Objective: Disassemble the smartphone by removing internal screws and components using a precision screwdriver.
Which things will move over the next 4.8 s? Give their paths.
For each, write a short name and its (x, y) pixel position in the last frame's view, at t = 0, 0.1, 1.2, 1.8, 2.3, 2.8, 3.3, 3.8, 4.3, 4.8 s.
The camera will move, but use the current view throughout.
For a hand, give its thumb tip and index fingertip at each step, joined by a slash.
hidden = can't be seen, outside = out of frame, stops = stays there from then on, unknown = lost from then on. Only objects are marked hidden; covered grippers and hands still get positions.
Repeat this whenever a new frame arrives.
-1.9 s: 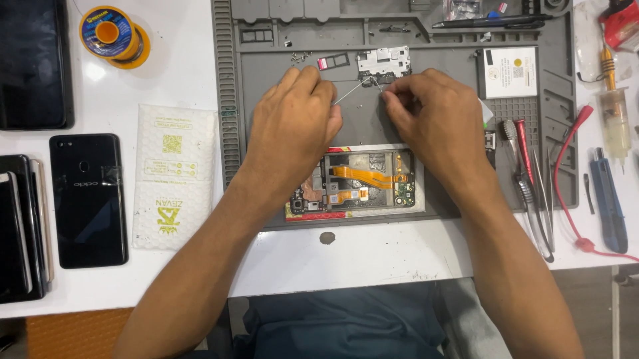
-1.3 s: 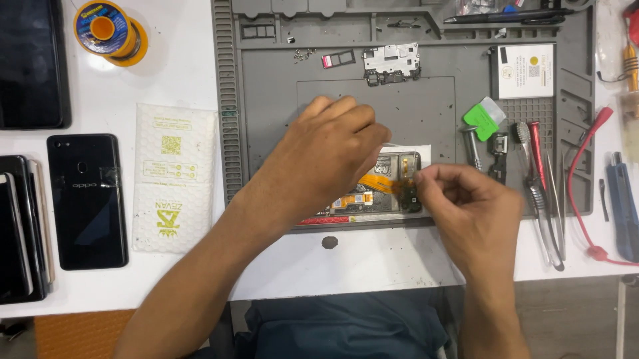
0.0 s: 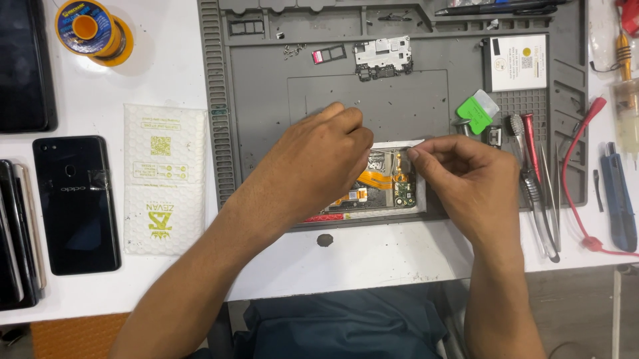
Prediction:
thin white antenna cable: (385, 149) (386, 148) (382, 146) (383, 147) (395, 146) (394, 147) (365, 146) (336, 146) (307, 145) (307, 144)
left hand: (364, 149)/(345, 164) (366, 148)/(347, 165) (364, 149)/(345, 165) (364, 152)/(349, 162) (359, 154)/(370, 163) (359, 160)/(366, 169) (363, 159)/(365, 173) (362, 169)/(369, 175) (384, 189)/(377, 187) (383, 190)/(377, 188)
right hand: (411, 153)/(414, 151) (410, 153)/(413, 151) (396, 148)/(408, 156) (394, 147)/(412, 159) (395, 149)/(415, 162) (395, 150)/(414, 163) (394, 159)/(413, 168) (399, 167)/(410, 173) (411, 174)/(414, 175) (410, 182)/(418, 186)

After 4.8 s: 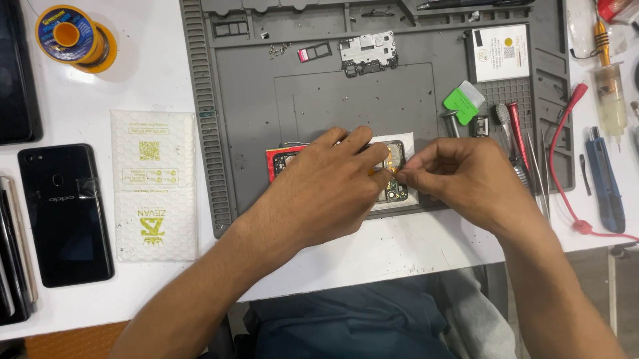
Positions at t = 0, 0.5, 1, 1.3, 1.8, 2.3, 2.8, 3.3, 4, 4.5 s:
thin white antenna cable: (294, 143) (295, 142) (294, 143) (293, 141) (378, 142) (365, 146) (368, 145) (343, 150) (332, 152) (325, 152)
opened smartphone with orange flex cable: (340, 177) (340, 177) (341, 176) (339, 176) (340, 178) (332, 176) (335, 177) (331, 179) (333, 179) (324, 177)
left hand: (372, 184)/(366, 183) (370, 181)/(366, 183) (373, 182)/(363, 187) (372, 182)/(367, 182) (356, 173)/(350, 156) (346, 198)/(330, 144) (348, 196)/(336, 145) (328, 227)/(295, 146) (329, 227)/(295, 149) (312, 228)/(271, 151)
right hand: (398, 176)/(406, 179) (397, 174)/(406, 181) (398, 174)/(408, 178) (401, 173)/(408, 179) (397, 175)/(406, 176) (374, 142)/(375, 140) (372, 143)/(379, 144) (348, 146)/(350, 144) (313, 145)/(313, 148) (304, 146)/(305, 152)

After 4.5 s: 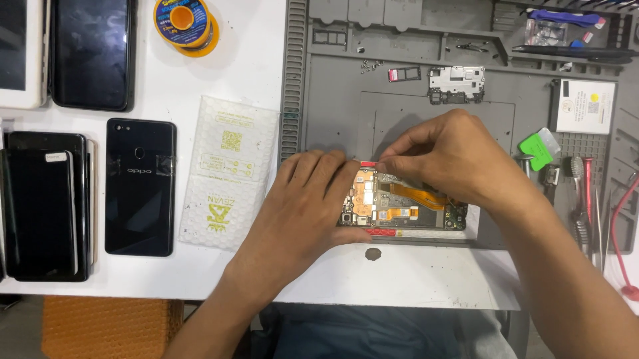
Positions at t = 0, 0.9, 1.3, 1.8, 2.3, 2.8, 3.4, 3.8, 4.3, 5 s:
thin white antenna cable: (379, 168) hidden hidden hidden hidden hidden (399, 162) (399, 162) hidden hidden
opened smartphone with orange flex cable: (399, 198) (400, 199) (399, 201) (398, 201) (398, 201) (398, 202) (403, 199) (420, 198) (412, 197) (406, 197)
left hand: (373, 244)/(353, 164) (374, 246)/(353, 167) (380, 243)/(340, 171) (379, 243)/(342, 170) (378, 244)/(342, 170) (379, 244)/(343, 172) (377, 238)/(349, 179) (411, 252)/(420, 176) (436, 244)/(450, 161) (429, 242)/(438, 164)
right hand: (383, 164)/(381, 169) (369, 162)/(366, 170) (368, 165)/(367, 174) (361, 164)/(360, 173) (361, 164)/(359, 175) (367, 165)/(361, 174) (484, 173)/(481, 169) (482, 235)/(500, 218) (492, 197)/(511, 171) (512, 127)/(517, 114)

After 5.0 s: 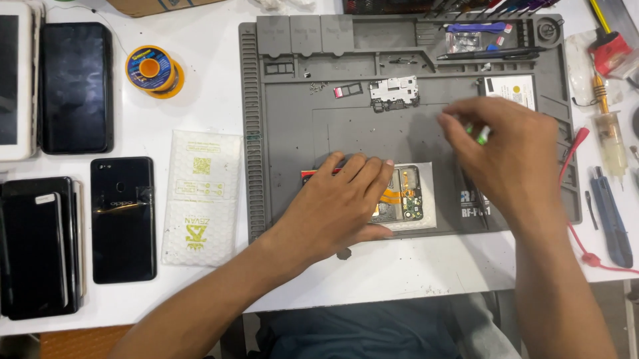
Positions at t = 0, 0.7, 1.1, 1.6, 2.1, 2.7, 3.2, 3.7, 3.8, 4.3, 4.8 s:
black and silver speaker module: (492, 165) (492, 164) (492, 176) (418, 193) (414, 194) (409, 189) (407, 189) (414, 190) stops
left hand: (392, 235)/(385, 162) (394, 232)/(395, 168) (396, 233)/(394, 168) (402, 232)/(401, 174) (402, 229)/(401, 176) (403, 223)/(402, 177) (402, 224)/(400, 175) (402, 220)/(403, 170) (402, 221)/(398, 176) stops
right hand: (442, 122)/(445, 110) (484, 175)/(503, 164) (505, 179)/(506, 169) (426, 187)/(430, 169) (418, 185)/(426, 178) (415, 178)/(416, 172) (411, 189)/(409, 170) (406, 225)/(406, 182) (403, 222)/(412, 185) (417, 221)/(420, 197) (420, 218)/(424, 200)

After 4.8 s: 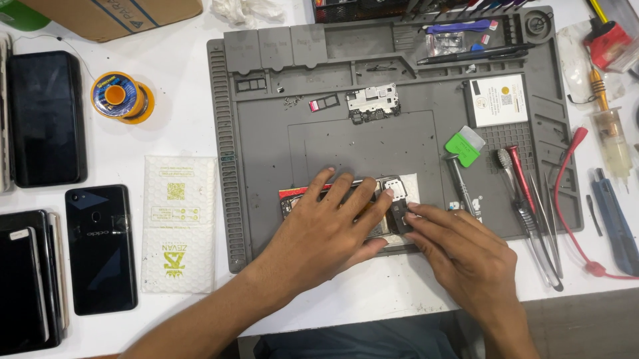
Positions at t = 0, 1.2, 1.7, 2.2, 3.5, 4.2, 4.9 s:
left hand: (387, 243)/(386, 193) (387, 242)/(389, 190) (391, 241)/(396, 203) (385, 251)/(399, 211) (390, 250)/(395, 194) (386, 242)/(392, 192) (379, 234)/(395, 223)
right hand: (407, 236)/(409, 218) (396, 244)/(393, 226) (413, 243)/(409, 233) (405, 246)/(398, 229) (393, 238)/(410, 204) (407, 196)/(406, 200) (450, 196)/(466, 175)

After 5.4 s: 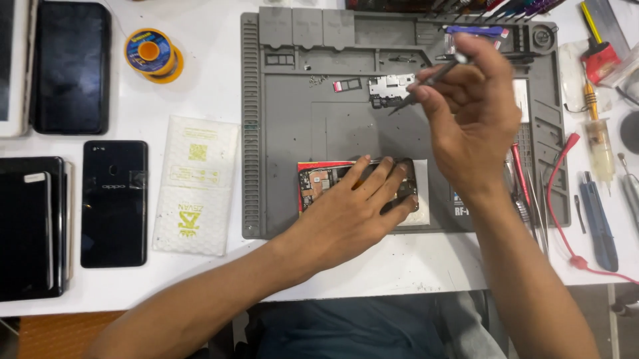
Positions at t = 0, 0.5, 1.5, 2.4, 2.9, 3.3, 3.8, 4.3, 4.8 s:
gray precision screwdriver: (429, 83) (408, 88) (436, 126) (434, 142) (422, 170) (425, 166) (432, 157) (426, 162) (426, 157)
left hand: (385, 208)/(411, 195) (411, 213)/(393, 164) (380, 166)/(380, 162) (393, 220)/(380, 160) (392, 224)/(382, 165) (387, 225)/(384, 171) (372, 231)/(356, 170) (366, 230)/(347, 174) (367, 231)/(345, 180)
right hand: (416, 86)/(458, 42) (403, 88)/(436, 45) (438, 125)/(487, 80) (424, 147)/(459, 121) (426, 175)/(426, 163) (403, 170)/(450, 145) (422, 161)/(439, 128) (423, 162)/(428, 145) (410, 157)/(428, 136)

